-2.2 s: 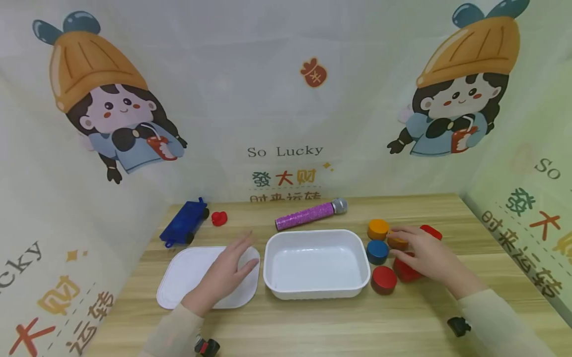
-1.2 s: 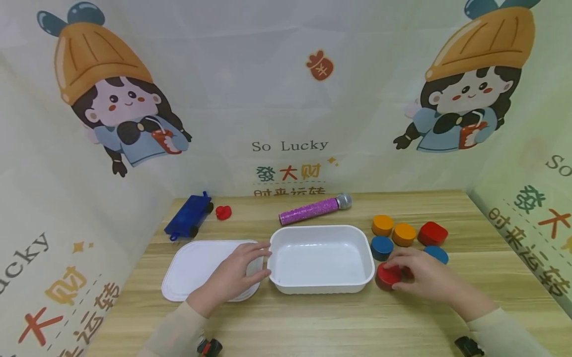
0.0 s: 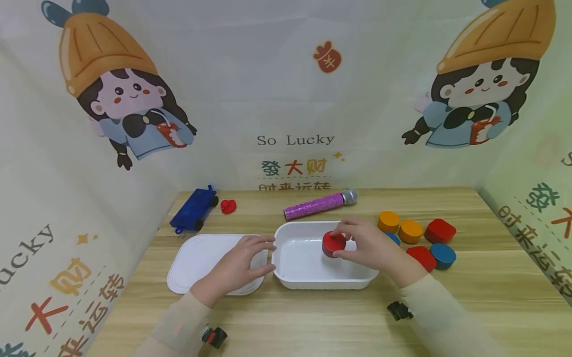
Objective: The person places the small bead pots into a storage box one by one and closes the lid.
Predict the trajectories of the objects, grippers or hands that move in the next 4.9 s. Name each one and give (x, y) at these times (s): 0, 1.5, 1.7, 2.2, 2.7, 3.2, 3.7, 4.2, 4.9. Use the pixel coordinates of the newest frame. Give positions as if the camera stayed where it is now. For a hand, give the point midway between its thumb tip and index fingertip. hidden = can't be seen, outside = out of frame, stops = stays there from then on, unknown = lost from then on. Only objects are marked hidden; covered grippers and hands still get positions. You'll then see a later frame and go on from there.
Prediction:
round red bead pot: (333, 244) (291, 246) stops
square red bead pot: (422, 258) (422, 258) (422, 258) (422, 258) (422, 258) (420, 259) (421, 259) (409, 249) (345, 252)
right hand: (323, 242) (289, 243) (299, 241) (346, 237) (388, 248) (404, 256) (404, 254) (394, 247) (335, 249)

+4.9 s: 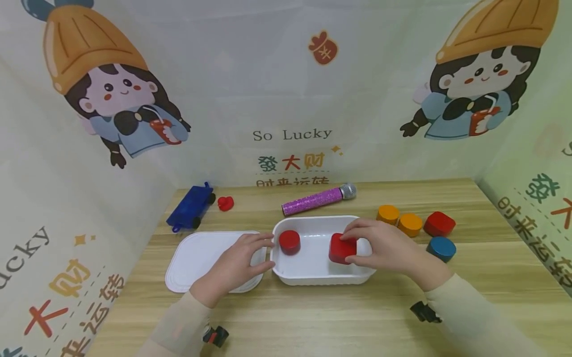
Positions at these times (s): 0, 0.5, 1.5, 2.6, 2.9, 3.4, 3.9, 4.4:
square red bead pot: (343, 249) (309, 259) (290, 263) stops
round blue bead pot: (386, 238) (386, 238) (386, 238) (386, 238) (387, 238) (387, 237) (388, 231) (369, 223)
right hand: (333, 245) (300, 255) (287, 259) (368, 229) (372, 231) (372, 235) (372, 230) (355, 223)

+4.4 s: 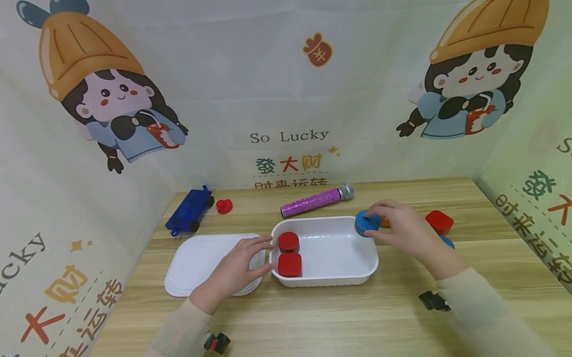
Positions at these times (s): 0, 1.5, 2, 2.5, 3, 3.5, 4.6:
round blue bead pot: (367, 223) (311, 243) stops
round blue bead pot: (448, 243) (448, 243) (448, 243) (448, 243) (448, 243) (441, 248) (413, 240)
right hand: (353, 223) (304, 240) (331, 235) (374, 232) (410, 239) (423, 245) (397, 239)

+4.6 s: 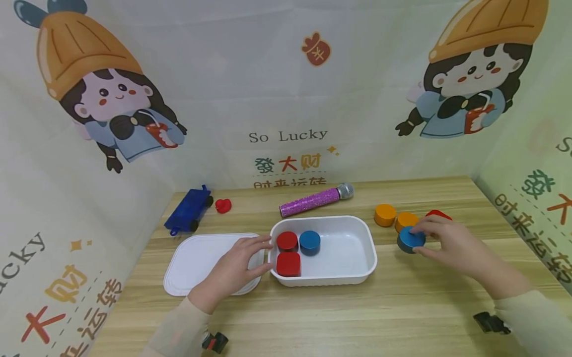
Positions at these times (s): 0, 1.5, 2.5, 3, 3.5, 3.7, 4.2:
round blue bead pot: (411, 240) (317, 264) stops
right hand: (396, 239) (309, 261) (326, 247) (377, 224) (409, 223) (415, 221) (418, 220)

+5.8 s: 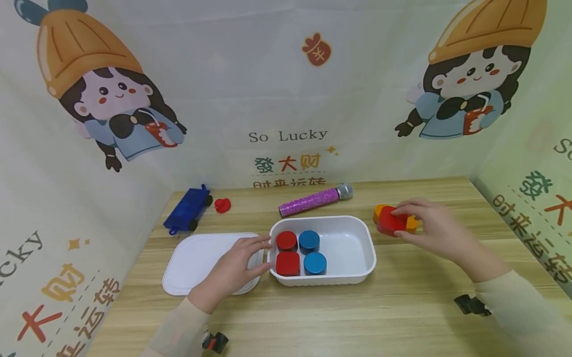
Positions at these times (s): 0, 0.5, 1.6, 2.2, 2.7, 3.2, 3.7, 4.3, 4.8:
square red bead pot: (392, 221) (351, 230) (331, 241) stops
round orange bead pot: (411, 224) (411, 224) (411, 224) (411, 224) (411, 224) (406, 224) (408, 226) (395, 226) (363, 236)
right hand: (380, 222) (342, 230) (323, 238) (350, 218) (381, 219) (389, 221) (391, 224) (379, 226) (351, 237)

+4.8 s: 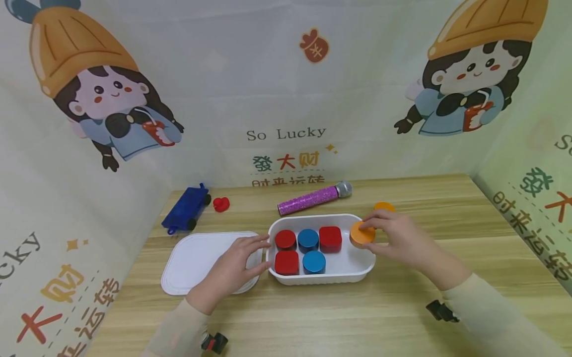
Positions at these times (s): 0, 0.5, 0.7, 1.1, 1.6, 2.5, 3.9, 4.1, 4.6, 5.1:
round orange bead pot: (362, 235) (343, 253) (339, 258) stops
round orange bead pot: (384, 208) (384, 208) (384, 208) (384, 208) (384, 208) (384, 213) (380, 213) (373, 215) (356, 231) (354, 238)
right hand: (350, 235) (334, 250) (331, 254) (329, 258) (329, 256) (368, 209) (366, 213) (360, 215) (345, 230) (343, 238)

